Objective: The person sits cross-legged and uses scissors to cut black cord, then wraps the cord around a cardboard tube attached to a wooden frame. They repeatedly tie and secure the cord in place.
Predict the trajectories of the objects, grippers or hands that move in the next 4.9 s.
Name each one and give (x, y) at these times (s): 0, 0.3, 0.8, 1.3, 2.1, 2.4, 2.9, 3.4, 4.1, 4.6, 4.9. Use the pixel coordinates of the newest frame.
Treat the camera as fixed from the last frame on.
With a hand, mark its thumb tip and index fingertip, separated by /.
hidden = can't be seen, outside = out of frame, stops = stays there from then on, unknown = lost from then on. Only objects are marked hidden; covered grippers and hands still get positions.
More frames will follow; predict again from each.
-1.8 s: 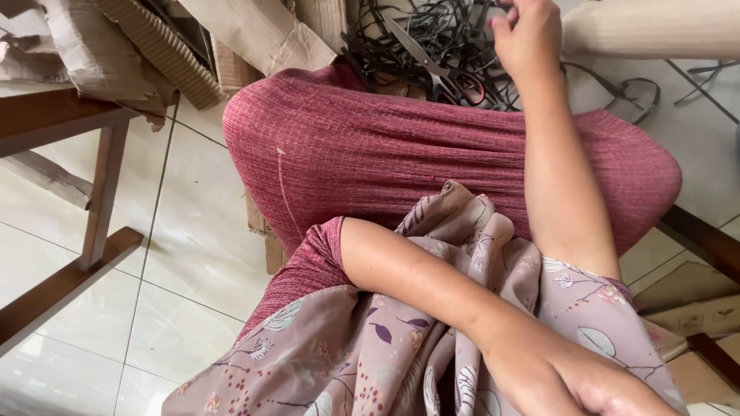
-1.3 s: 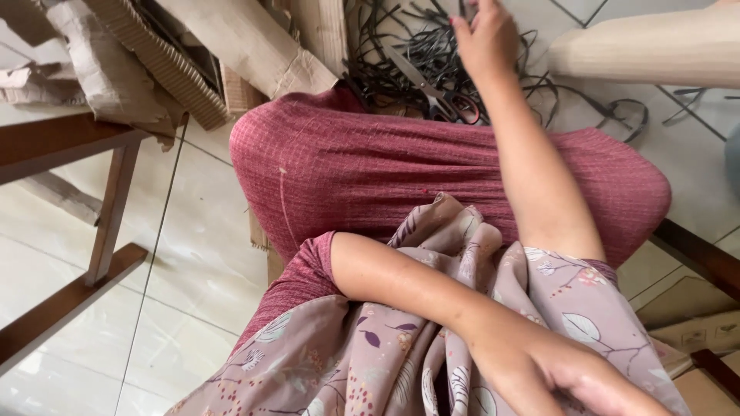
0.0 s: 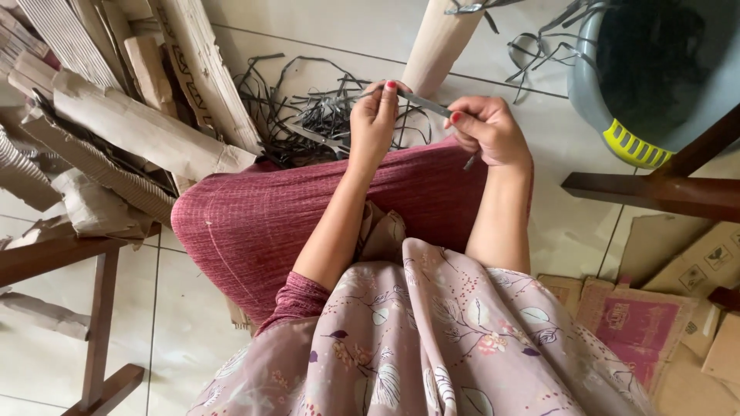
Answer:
black cord strip: (425, 104) (446, 97) (574, 11) (475, 36) (447, 83) (432, 90) (432, 75) (423, 70) (418, 76) (424, 69) (428, 69)
left hand: (391, 84)/(408, 94) (393, 75)/(403, 80) (410, 146)/(389, 135) (403, 38)/outside (416, 94)/(413, 93) (427, 93)/(435, 89) (423, 83)/(428, 77) (416, 75)/(405, 44) (425, 92)/(426, 88) (395, 71)/(406, 80) (418, 85)/(425, 89)
right hand: (449, 114)/(445, 119) (495, 113)/(494, 106) (577, 40)/(574, 33) (484, 36)/(470, 44) (449, 94)/(446, 94) (433, 106)/(435, 108) (428, 93)/(429, 84) (424, 84)/(423, 81) (426, 90)/(421, 91) (458, 68)/(453, 72) (458, 68)/(454, 71)

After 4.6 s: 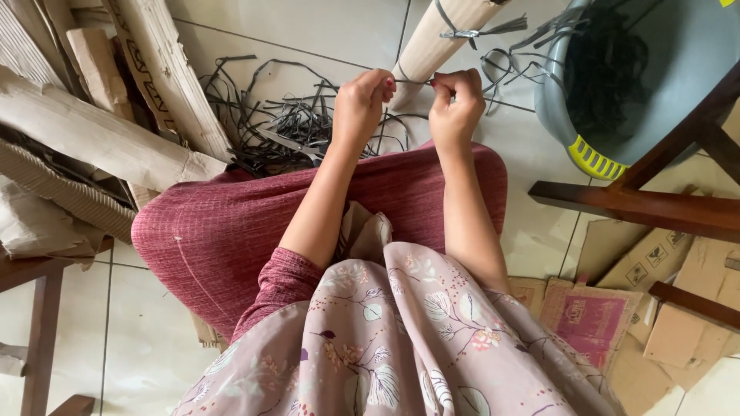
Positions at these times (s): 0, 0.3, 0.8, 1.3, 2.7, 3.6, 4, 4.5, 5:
black cord strip: (410, 81) (415, 82) (432, 88) (416, 84) (412, 77) (411, 82) stops
left hand: (381, 81)/(392, 91) (405, 97)/(412, 101) (420, 99)/(424, 93) (416, 88)/(419, 85) (410, 89)/(402, 59) (408, 93)/(393, 69) (409, 91)/(390, 72) (408, 96)/(392, 97) (412, 99)/(410, 99)
right hand: (444, 81)/(439, 86) (443, 82)/(440, 85) (439, 98)/(443, 96) (433, 95)/(424, 85) (426, 90)/(422, 87) stops

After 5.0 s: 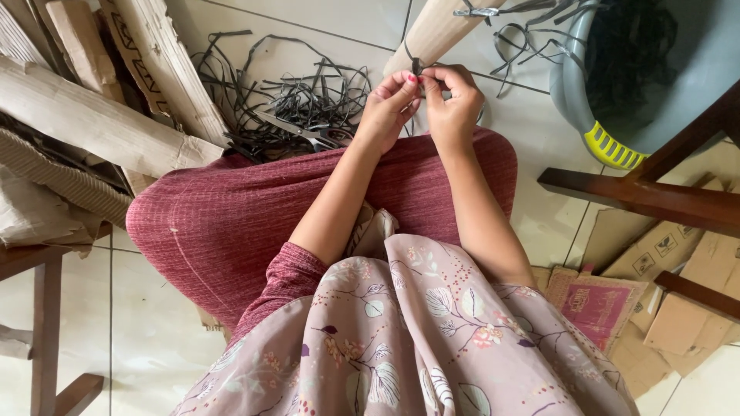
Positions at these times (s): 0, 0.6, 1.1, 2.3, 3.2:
black cord strip: hidden hidden (376, 131) (319, 74) (465, 173)
left hand: (415, 82)/(414, 82) (401, 59)/(410, 60) (326, 178)/(308, 173) (327, 118)/(301, 95) (386, 171)/(387, 177)
right hand: (426, 76)/(427, 74) (446, 63)/(444, 70) (374, 139)/(374, 129) (329, 65)/(330, 68) (506, 171)/(499, 200)

